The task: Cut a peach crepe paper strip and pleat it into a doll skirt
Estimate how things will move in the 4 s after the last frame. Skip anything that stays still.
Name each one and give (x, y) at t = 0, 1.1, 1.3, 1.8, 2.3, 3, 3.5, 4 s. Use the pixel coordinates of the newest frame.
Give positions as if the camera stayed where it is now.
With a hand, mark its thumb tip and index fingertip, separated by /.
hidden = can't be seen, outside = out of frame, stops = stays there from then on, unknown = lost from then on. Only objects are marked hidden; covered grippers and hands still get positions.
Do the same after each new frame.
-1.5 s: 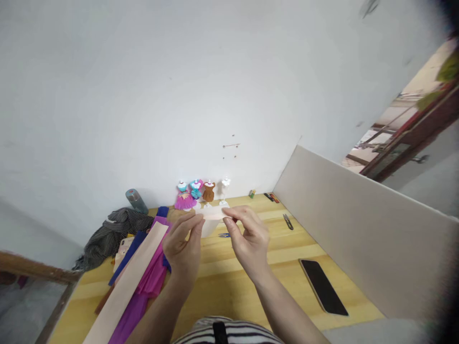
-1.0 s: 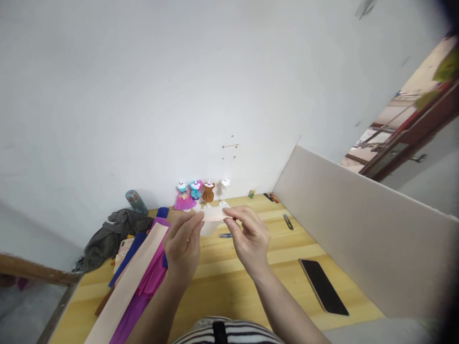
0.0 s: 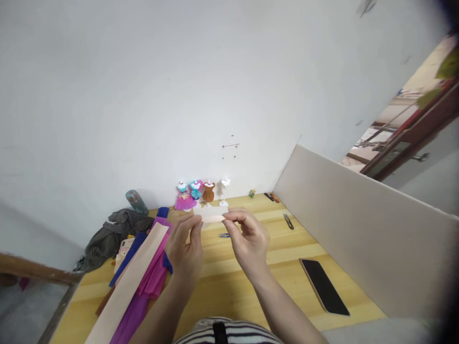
short peach crepe paper strip: (212, 216) (217, 230) (217, 231) (215, 223) stops
left hand: (198, 222)/(200, 220) (209, 224)/(213, 227) (210, 225)/(212, 227) (201, 223)/(203, 223) (199, 221)/(201, 220) (201, 223)/(204, 223) stops
right hand: (227, 220)/(225, 220) (216, 226)/(214, 224) (219, 225)/(217, 225) (227, 226)/(227, 225) (218, 239)/(224, 204) (221, 227)/(222, 221) (221, 226)/(222, 227) (223, 224)/(228, 223)

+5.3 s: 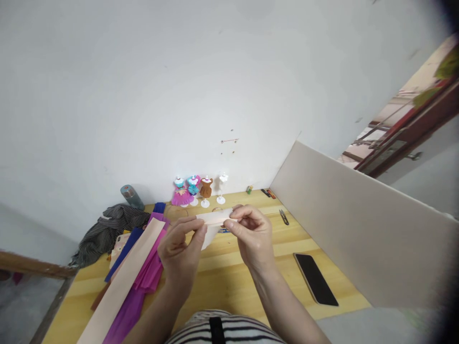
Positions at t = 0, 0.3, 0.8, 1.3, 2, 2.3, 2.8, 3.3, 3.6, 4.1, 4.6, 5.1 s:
left hand: (201, 227)/(202, 225) (198, 224)/(201, 220) (197, 221)/(204, 219) (199, 220)/(197, 218) (200, 223)/(198, 221) (202, 221)/(200, 215) (203, 223)/(202, 219) (201, 226)/(202, 226) (201, 226)/(202, 223) (199, 219)/(200, 215) (200, 218)/(201, 218) (203, 221)/(202, 220)
right hand: (227, 221)/(232, 220) (225, 222)/(222, 215) (226, 217)/(223, 218) (225, 216)/(224, 219) (223, 219)/(225, 221) (227, 219)/(228, 224) (226, 219)/(228, 222) (226, 222)/(230, 225) (226, 221)/(231, 223) (227, 219)/(222, 213) (228, 216)/(225, 217) (225, 217)/(229, 224)

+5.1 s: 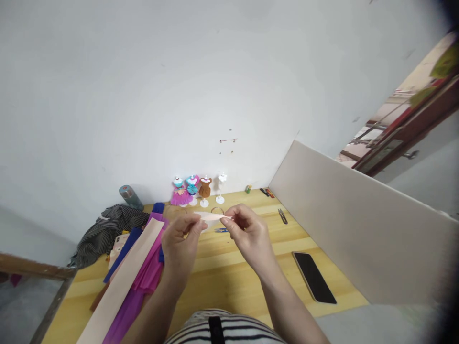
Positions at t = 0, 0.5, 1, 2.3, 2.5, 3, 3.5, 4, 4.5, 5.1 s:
right hand: (223, 217)/(227, 224) (221, 221)/(226, 223) (222, 223)/(226, 226) (223, 217)/(218, 216) (221, 217)/(217, 217) (220, 216)/(223, 223) (221, 219)/(224, 222) (222, 222)/(226, 226) (223, 221)/(229, 224) (223, 219)/(219, 213)

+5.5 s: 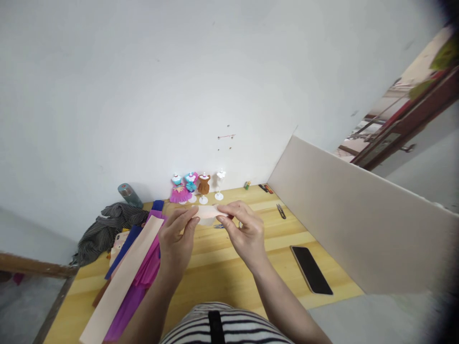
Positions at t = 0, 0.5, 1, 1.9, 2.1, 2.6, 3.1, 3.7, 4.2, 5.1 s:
short peach crepe paper strip: (207, 213) (207, 213) (207, 215) (205, 217) (206, 216) (207, 216) (206, 216) (205, 218) (202, 223) (202, 226)
left hand: (195, 218)/(198, 210) (194, 218)/(199, 212) (196, 218)/(203, 212) (196, 219)/(194, 216) (196, 219)/(194, 215) (196, 221)/(195, 216) (197, 221)/(194, 218) (205, 231)/(197, 205) (211, 239)/(205, 208) (204, 229)/(198, 224)
right hand: (222, 216)/(216, 209) (221, 215)/(215, 210) (220, 215)/(214, 211) (219, 215)/(215, 214) (219, 215)/(215, 216) (221, 215)/(218, 217) (219, 216)/(221, 218) (220, 218)/(222, 223) (216, 223)/(218, 227) (212, 227)/(216, 232)

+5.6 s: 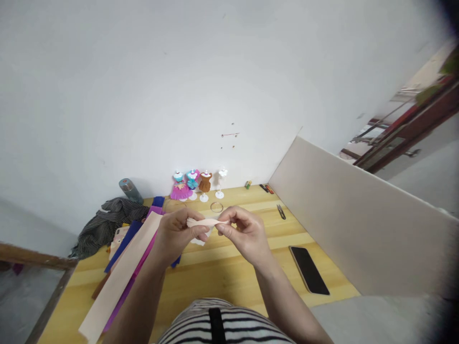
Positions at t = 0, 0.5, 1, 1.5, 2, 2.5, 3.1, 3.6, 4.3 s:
short peach crepe paper strip: (206, 224) (207, 224) (213, 220) (213, 223) (213, 222) (214, 222) (212, 219) (211, 218) (213, 215)
left hand: (208, 227)/(203, 224) (208, 224)/(202, 222) (208, 222)/(205, 221) (212, 223)/(208, 224) (215, 226)/(211, 219) (214, 224)/(211, 219) (205, 220)/(204, 218) (207, 220)/(205, 218) (208, 217)/(202, 214)
right hand: (216, 223)/(221, 227) (217, 221)/(221, 226) (212, 227)/(216, 204) (213, 224)/(214, 220) (214, 220)/(215, 226) (216, 221)/(215, 227) (222, 227)/(226, 207) (219, 219)/(219, 214) (221, 214)/(223, 217)

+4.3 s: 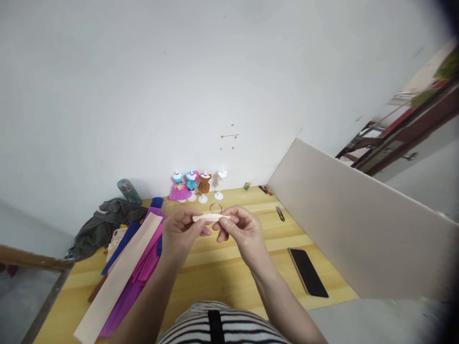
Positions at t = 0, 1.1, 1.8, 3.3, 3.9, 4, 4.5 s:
left hand: (207, 220)/(201, 216) (207, 232)/(202, 223) (207, 233)/(205, 228) (199, 227)/(196, 230) (201, 227)/(198, 232) (201, 226)/(198, 232) (197, 224)/(202, 220)
right hand: (220, 217)/(222, 219) (224, 227)/(224, 228) (223, 228)/(223, 230) (223, 224)/(228, 226) (224, 223)/(231, 226) (224, 222)/(232, 225) (223, 221)/(225, 221)

